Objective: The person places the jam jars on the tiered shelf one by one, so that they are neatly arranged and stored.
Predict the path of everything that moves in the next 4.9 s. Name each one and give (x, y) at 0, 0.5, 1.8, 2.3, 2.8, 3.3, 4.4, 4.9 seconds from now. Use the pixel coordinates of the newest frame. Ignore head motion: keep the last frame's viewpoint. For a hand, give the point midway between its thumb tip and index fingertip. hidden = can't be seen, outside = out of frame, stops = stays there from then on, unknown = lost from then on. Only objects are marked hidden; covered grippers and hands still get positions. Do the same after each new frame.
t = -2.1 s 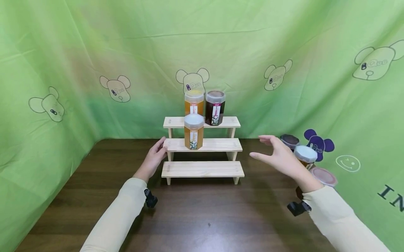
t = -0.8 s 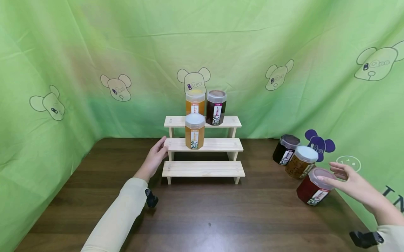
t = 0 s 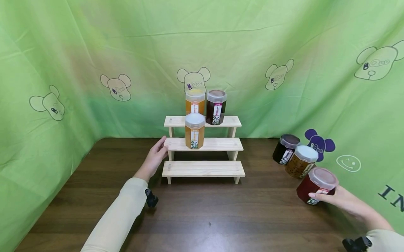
red jam jar: (317, 186) (317, 186) (313, 175) (301, 167) (279, 156) (258, 144) (225, 132) (220, 134)
right hand: (323, 184) (324, 187) (320, 179) (308, 169) (285, 157) (263, 144) (232, 132) (226, 133)

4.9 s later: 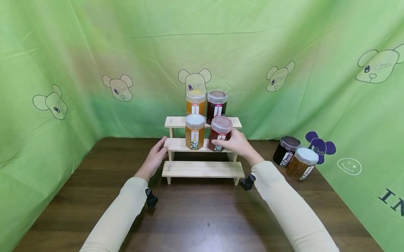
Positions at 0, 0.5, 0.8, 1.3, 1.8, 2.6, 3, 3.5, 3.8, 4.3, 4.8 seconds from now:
right hand: (227, 134) (227, 133) (228, 135) (228, 134) (229, 135) (228, 135) (231, 135) (246, 133) (266, 132) (301, 131) (321, 140)

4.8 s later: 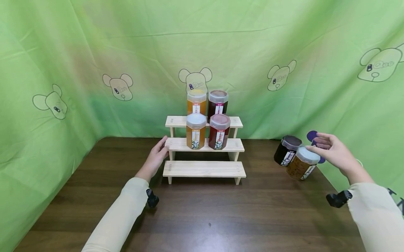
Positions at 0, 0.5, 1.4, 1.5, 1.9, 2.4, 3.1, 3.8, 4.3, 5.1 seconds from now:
amber-brown jam jar with pale lid: (304, 163) (304, 163) (304, 164) (305, 164) (304, 164) (301, 164) (302, 159) (292, 155) (275, 157) (246, 159)
right hand: (322, 139) (319, 155) (310, 167) (310, 167) (310, 167) (307, 164) (308, 159) (297, 154) (282, 158) (252, 159)

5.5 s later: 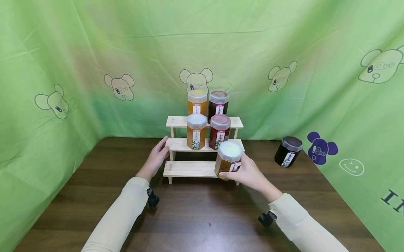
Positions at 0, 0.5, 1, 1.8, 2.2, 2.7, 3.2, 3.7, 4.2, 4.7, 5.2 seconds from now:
amber-brown jam jar with pale lid: (228, 160) (212, 160) (200, 160) (196, 159) stops
right hand: (235, 162) (219, 161) (208, 160) (205, 162) (204, 160) (205, 162) (207, 161) (206, 160) (206, 160) (206, 160) (208, 162)

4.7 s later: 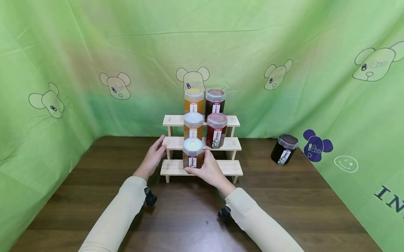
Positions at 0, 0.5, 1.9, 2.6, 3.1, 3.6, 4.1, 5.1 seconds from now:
right hand: (203, 158) (205, 161) (261, 156) (293, 159) (301, 156) (293, 153) (292, 152) (291, 157)

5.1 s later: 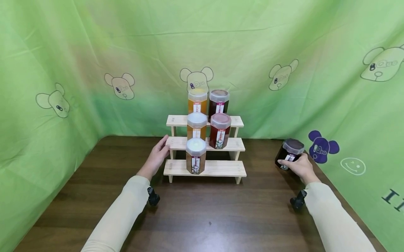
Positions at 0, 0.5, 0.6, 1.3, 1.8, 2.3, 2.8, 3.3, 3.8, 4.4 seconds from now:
dark purple jam jar: (289, 154) (286, 155) (285, 155) (282, 153) (273, 153) (257, 156) (241, 157) (228, 158) (221, 158) (221, 157)
right hand: (296, 159) (293, 159) (292, 158) (289, 155) (281, 153) (265, 155) (248, 157) (235, 159) (230, 159) (230, 159)

